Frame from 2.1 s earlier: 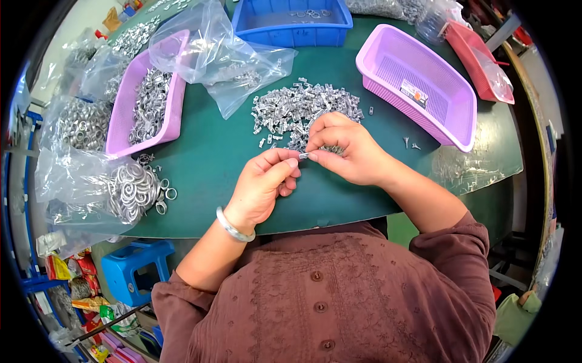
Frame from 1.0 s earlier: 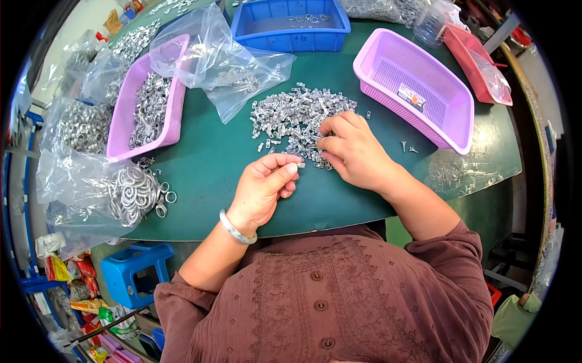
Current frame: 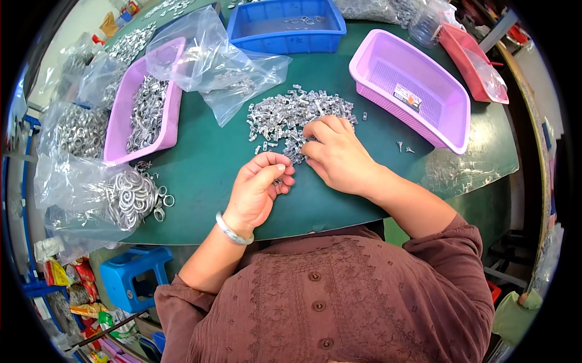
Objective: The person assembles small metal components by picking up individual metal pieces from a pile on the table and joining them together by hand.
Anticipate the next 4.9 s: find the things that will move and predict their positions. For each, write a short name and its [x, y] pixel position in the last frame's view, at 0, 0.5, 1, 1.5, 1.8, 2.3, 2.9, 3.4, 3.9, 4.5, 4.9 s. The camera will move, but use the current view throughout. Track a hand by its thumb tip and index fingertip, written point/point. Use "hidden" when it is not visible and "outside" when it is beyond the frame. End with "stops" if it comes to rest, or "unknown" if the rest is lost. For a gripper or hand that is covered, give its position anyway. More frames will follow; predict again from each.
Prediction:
handful of small metal clips: [277, 183] [280, 186] [287, 185] hidden hidden hidden [287, 172] [287, 177] [284, 181] [290, 181] [292, 177]
small silver metal clip: hidden hidden [302, 158] [305, 155] [305, 156] [304, 158] [291, 168] hidden hidden hidden hidden
small silver metal clip: hidden hidden hidden hidden hidden hidden hidden hidden hidden [313, 140] [309, 151]
left hand: [280, 166]/[286, 162] [286, 165]/[292, 164] [293, 159]/[300, 163] [294, 155]/[300, 163] [297, 156]/[300, 159] [299, 163]/[297, 156] [286, 162]/[292, 153] [292, 160]/[298, 156] [290, 159]/[295, 158] [296, 158]/[303, 160] [297, 152]/[305, 159]
right hand: [314, 159]/[313, 155] [312, 162]/[308, 156] [313, 158]/[315, 153] [316, 156]/[314, 150] [318, 155]/[320, 151] [328, 144]/[324, 138] [318, 142]/[319, 139] [318, 143]/[317, 140] [317, 144]/[316, 140] [319, 137]/[313, 136] [318, 145]/[309, 143]

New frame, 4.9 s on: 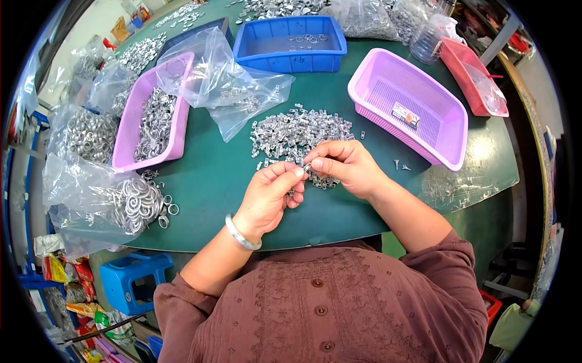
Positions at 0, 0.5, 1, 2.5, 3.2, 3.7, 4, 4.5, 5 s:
left hand: [296, 169]/[303, 176] [294, 168]/[298, 174] [295, 171]/[298, 170] [282, 171]/[292, 168] [290, 176]/[296, 176] [291, 178]/[294, 175] [292, 179]/[294, 175] [298, 176]/[300, 173] [297, 177]/[300, 170]

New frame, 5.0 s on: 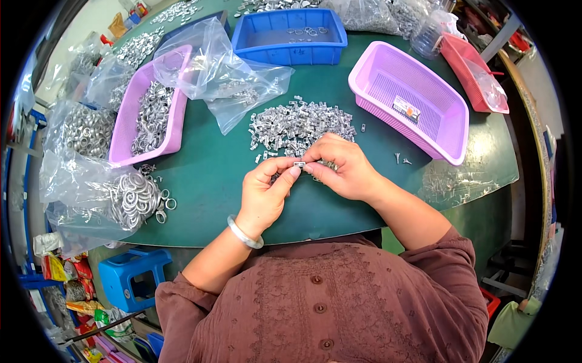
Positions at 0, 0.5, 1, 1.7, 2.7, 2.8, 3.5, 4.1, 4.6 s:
handful of small metal clips: hidden [271, 176] [261, 184] hidden hidden hidden hidden hidden [284, 184]
left hand: [296, 171]/[299, 163] [272, 156]/[284, 152] [264, 160]/[274, 159] [289, 161]/[291, 159] [289, 165]/[290, 155] [290, 165]/[290, 155] [291, 167]/[292, 155] [278, 161]/[282, 151] [289, 159]/[295, 158]
right hand: [310, 168]/[310, 163] [318, 45]/[320, 42] [307, 158]/[305, 148] [303, 157]/[300, 153] [305, 162]/[305, 160] [305, 163]/[305, 162] [305, 166]/[305, 162] [307, 156]/[300, 152] [308, 154]/[300, 150]

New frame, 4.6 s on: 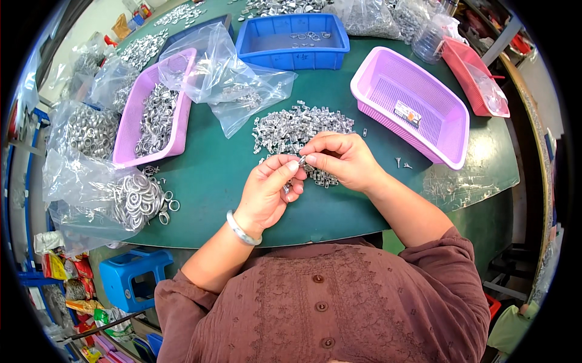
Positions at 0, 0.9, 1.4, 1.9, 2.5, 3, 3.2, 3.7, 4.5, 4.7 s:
handful of small metal clips: [287, 188] [278, 182] [273, 178] [278, 189] hidden hidden hidden hidden hidden [272, 181]
small silver metal clip: [302, 161] [301, 162] [273, 171] hidden hidden hidden hidden hidden hidden hidden
small silver metal clip: hidden hidden hidden [302, 165] [304, 166] [306, 164] [305, 164] [303, 161] [292, 163] [272, 170]
left hand: [293, 163]/[299, 163] [296, 168]/[295, 158] [266, 164]/[272, 156] [284, 168]/[287, 165] [301, 169]/[301, 164] [303, 169]/[302, 163] [300, 168]/[299, 162] [300, 169]/[300, 162] [291, 168]/[289, 160] [267, 166]/[273, 160]
right hand: [311, 159]/[303, 155] [309, 164]/[304, 160] [312, 173]/[309, 166] [313, 170]/[310, 164] [311, 165]/[310, 162] [312, 160]/[308, 157] [312, 162]/[308, 158] [311, 163]/[308, 159] [314, 160]/[312, 155] [313, 171]/[311, 168]

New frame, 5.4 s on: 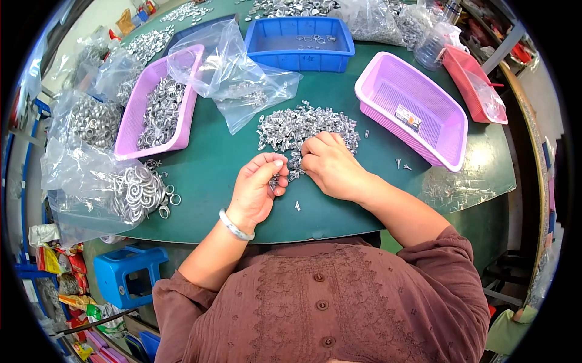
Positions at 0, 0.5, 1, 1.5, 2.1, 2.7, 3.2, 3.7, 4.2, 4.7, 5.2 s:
handful of small metal clips: [274, 182] [275, 185] hidden hidden hidden hidden hidden [272, 179] [274, 189] [284, 191] hidden
small silver metal clip: hidden hidden hidden hidden [300, 172] [302, 162] [301, 161] [276, 161] hidden hidden hidden
small silver metal clip: [297, 206] [297, 206] [297, 206] [297, 206] [297, 206] [297, 206] [297, 206] [297, 206] [298, 176] [302, 170] [302, 168]
right hand: [311, 170]/[310, 168] [313, 169]/[306, 166] [312, 168]/[305, 166] [312, 170]/[305, 167] [310, 171]/[311, 166] [310, 163]/[309, 163] [312, 165]/[314, 161] [307, 195]/[303, 191] [307, 176]/[306, 173] [310, 170]/[308, 168] [310, 171]/[309, 169]

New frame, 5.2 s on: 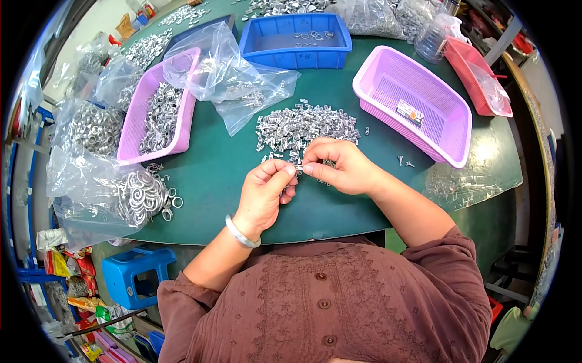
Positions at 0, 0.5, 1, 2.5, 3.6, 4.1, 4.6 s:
handful of small metal clips: hidden hidden hidden [282, 189] hidden [267, 182] [272, 191]
small silver metal clip: hidden hidden hidden [297, 167] [295, 165] [270, 173] hidden
left hand: [289, 168]/[292, 171] [292, 169]/[295, 166] [292, 170]/[296, 165] [289, 166]/[293, 171] [286, 169]/[289, 164] [259, 167]/[269, 162] [273, 166]/[280, 171]
right hand: [307, 170]/[308, 168] [310, 170]/[311, 165] [311, 169]/[310, 163] [308, 169]/[307, 164] [308, 171]/[309, 163] [302, 183]/[299, 177] [303, 174]/[300, 170]

